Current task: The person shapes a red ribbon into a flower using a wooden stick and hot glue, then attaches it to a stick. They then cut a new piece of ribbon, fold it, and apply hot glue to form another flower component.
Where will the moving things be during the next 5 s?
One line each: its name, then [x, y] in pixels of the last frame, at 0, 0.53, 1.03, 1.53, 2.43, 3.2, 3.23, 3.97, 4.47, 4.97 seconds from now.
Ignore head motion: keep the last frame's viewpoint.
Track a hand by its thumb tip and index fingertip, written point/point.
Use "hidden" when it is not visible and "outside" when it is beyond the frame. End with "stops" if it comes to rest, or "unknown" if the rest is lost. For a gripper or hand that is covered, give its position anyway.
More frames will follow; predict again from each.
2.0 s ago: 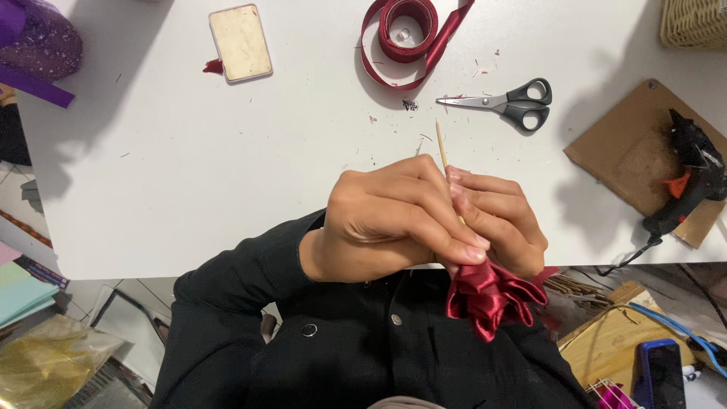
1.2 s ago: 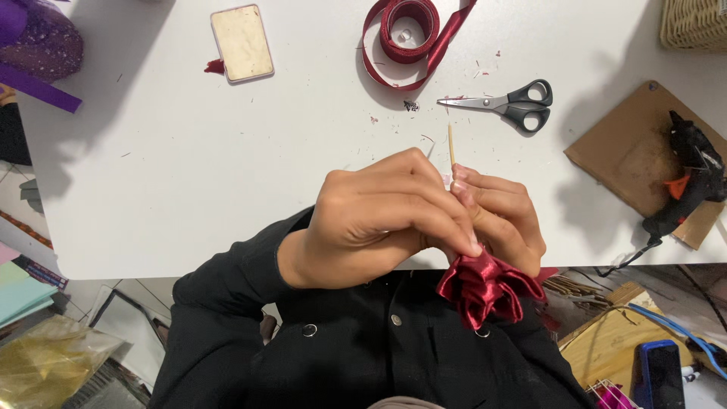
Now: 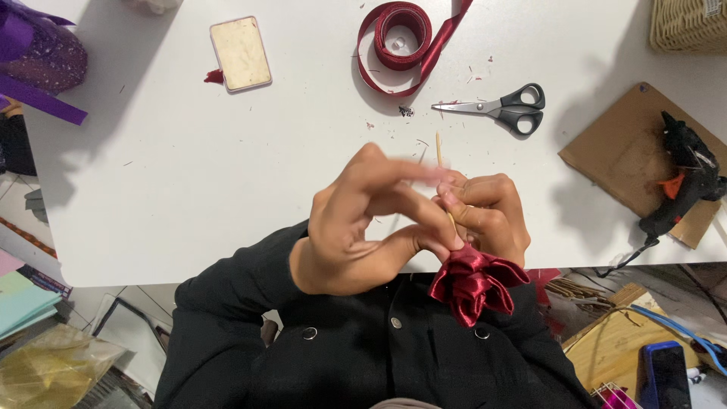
red ribbon flower on a wooden stick: [474, 282] [423, 305] [429, 313] [437, 316] [438, 326] [432, 313] [423, 308] [405, 227] [413, 212] [418, 205]
black hot glue gun: [689, 169] [689, 169] [689, 169] [689, 169] [689, 169] [689, 169] [689, 169] [689, 169] [696, 162] [704, 158]
left hand: [451, 235]/[433, 175] [411, 260]/[440, 277] [403, 271]/[454, 283] [412, 267]/[437, 295] [402, 285]/[431, 302] [398, 300]/[428, 287] [397, 297]/[432, 286] [437, 257]/[454, 224] [427, 212]/[459, 150] [443, 233]/[462, 168]
right hand: [433, 224]/[441, 202] [416, 224]/[428, 230] [436, 223]/[453, 249] [448, 226]/[453, 245] [439, 241]/[438, 251] [425, 261]/[414, 262] [430, 262]/[422, 261] [491, 223]/[479, 214] [681, 179]/[692, 204] [690, 190]/[695, 217]

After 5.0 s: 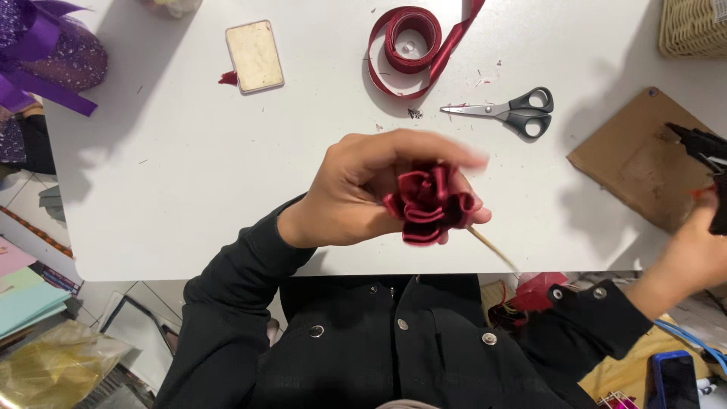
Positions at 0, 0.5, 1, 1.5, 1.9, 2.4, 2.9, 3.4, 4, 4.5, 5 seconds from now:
red ribbon flower on a wooden stick: [428, 204] [428, 223] [434, 235] [436, 231] [435, 230] [423, 204] [430, 195] [447, 208] [426, 229] [431, 230] [431, 208]
black hot glue gun: [716, 165] [665, 302] [585, 326] [583, 319] [582, 318] [596, 293] [689, 169] [675, 177] stops
left hand: [452, 232]/[472, 168] [449, 222]/[464, 192] [453, 237]/[474, 205] [455, 235]/[472, 200] [453, 235]/[470, 199] [450, 221]/[454, 166] [452, 197]/[462, 159] [469, 234]/[480, 184] [450, 230]/[458, 226] [457, 232]/[462, 231] [458, 213]/[450, 211]
right hand: [702, 197]/[706, 224] [636, 307]/[619, 287] [590, 309]/[565, 292] [596, 304]/[566, 292] [597, 307]/[568, 290] [609, 298]/[598, 273] [678, 191]/[677, 222] [477, 219]/[490, 206] [465, 221]/[470, 222] [461, 232]/[469, 224] [467, 225]/[463, 216]

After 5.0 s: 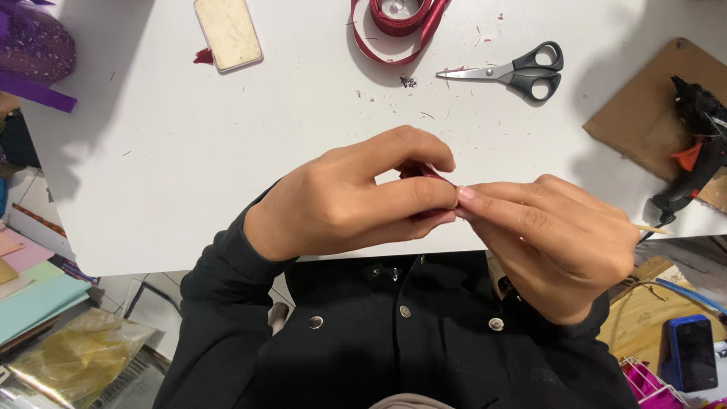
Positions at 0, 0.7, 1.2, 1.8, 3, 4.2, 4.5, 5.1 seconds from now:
red ribbon flower on a wooden stick: [423, 187] [431, 188] [430, 170] [434, 165] [491, 288] [418, 296] [429, 285] [412, 150]
left hand: [451, 193]/[443, 191] [444, 175]/[454, 178] [446, 170]/[444, 174] [443, 171]/[447, 174] [487, 251]/[495, 240] [423, 248]/[418, 259] [422, 245]/[438, 203] [281, 106]/[305, 105]
right hand: [465, 203]/[460, 194] [468, 180]/[466, 186] [474, 181]/[466, 184] [462, 173]/[466, 179] [481, 246]/[484, 241] [414, 225]/[418, 219] [425, 232]/[430, 220] [464, 133]/[467, 145]

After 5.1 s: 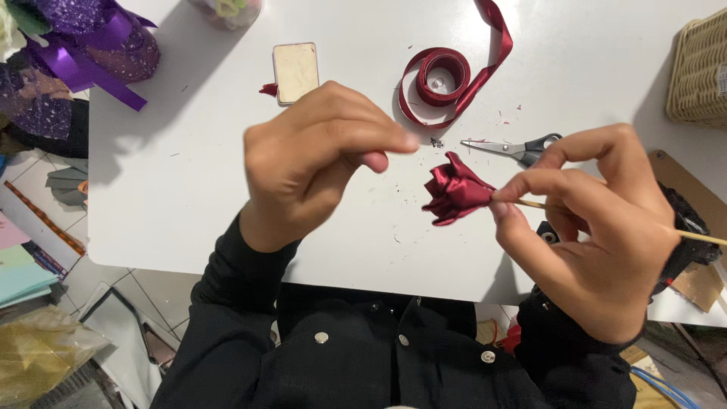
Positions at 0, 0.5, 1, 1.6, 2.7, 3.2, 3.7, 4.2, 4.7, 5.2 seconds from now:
red ribbon flower on a wooden stick: [460, 190] [441, 182] [431, 163] [427, 153] [425, 177] [470, 149] [475, 138] [427, 225] [456, 286] [447, 222]
left hand: [386, 137]/[411, 139] [457, 188]/[464, 183] [445, 165]/[445, 172] [442, 156]/[442, 162] [435, 193]/[467, 189] [451, 190]/[470, 196] [410, 187]/[367, 193] [446, 232]/[457, 216] [458, 262]/[477, 248] [447, 211]/[459, 197]
right hand: [503, 184]/[506, 193] [483, 178]/[483, 180] [481, 182]/[487, 179] [552, 174]/[539, 150] [530, 225]/[506, 246] [522, 168]/[503, 202] [521, 178]/[506, 211] [472, 214]/[474, 234] [461, 233]/[468, 247] [486, 108]/[485, 109]

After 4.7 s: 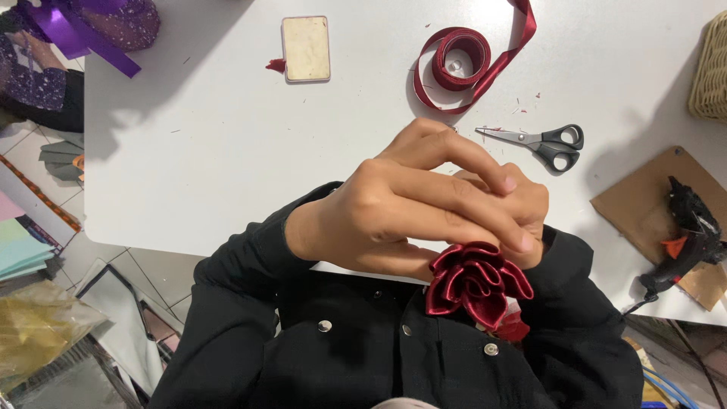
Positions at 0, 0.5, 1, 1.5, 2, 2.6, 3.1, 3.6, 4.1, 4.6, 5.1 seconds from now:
red ribbon flower on a wooden stick: [477, 282] [475, 215] [469, 226] [426, 161] [510, 73] [449, 104] [451, 179] [441, 250] [407, 175] [421, 165] [427, 156]
left hand: [487, 258]/[504, 244] [480, 204]/[487, 188] [480, 210]/[485, 195] [458, 193]/[475, 185] [455, 141]/[436, 112] [446, 136]/[427, 121] [445, 185]/[458, 150] [459, 214]/[465, 203] [451, 243]/[459, 134] [440, 168]/[432, 167] [447, 162]/[455, 164]
right hand: [482, 226]/[487, 240] [518, 93]/[515, 94] [641, 91]/[602, 119] [548, 135]/[540, 135] [507, 147]/[500, 154] [468, 174]/[479, 171] [460, 175]/[490, 167] [455, 177]/[447, 182] [502, 153]/[483, 161] [502, 180]/[492, 164] [464, 157]/[465, 161]

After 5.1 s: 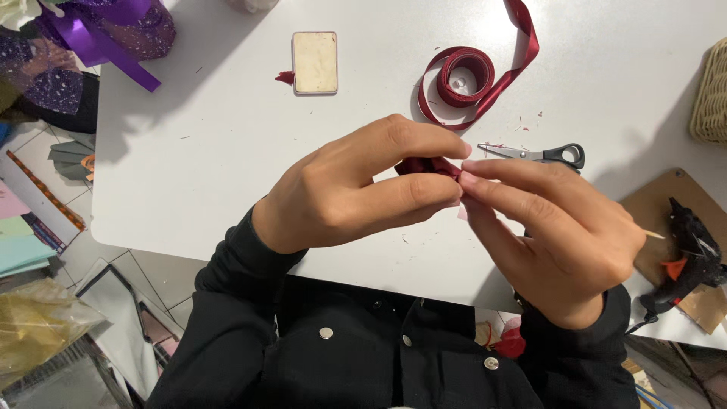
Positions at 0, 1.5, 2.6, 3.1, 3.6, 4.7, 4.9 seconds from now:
red ribbon flower on a wooden stick: [429, 173] [464, 260] [485, 245] [477, 230] [463, 211] [542, 243] [546, 248]
left hand: [449, 180]/[456, 183] [488, 261]/[498, 234] [452, 293]/[454, 247] [462, 254]/[439, 224] [420, 247]/[427, 242] [430, 227]/[435, 207] [465, 252]/[433, 226]
right hand: [466, 175]/[466, 179] [507, 218]/[491, 173] [486, 230]/[493, 217] [488, 213]/[490, 201] [482, 204]/[486, 191] [538, 224]/[539, 215] [535, 228]/[538, 216]

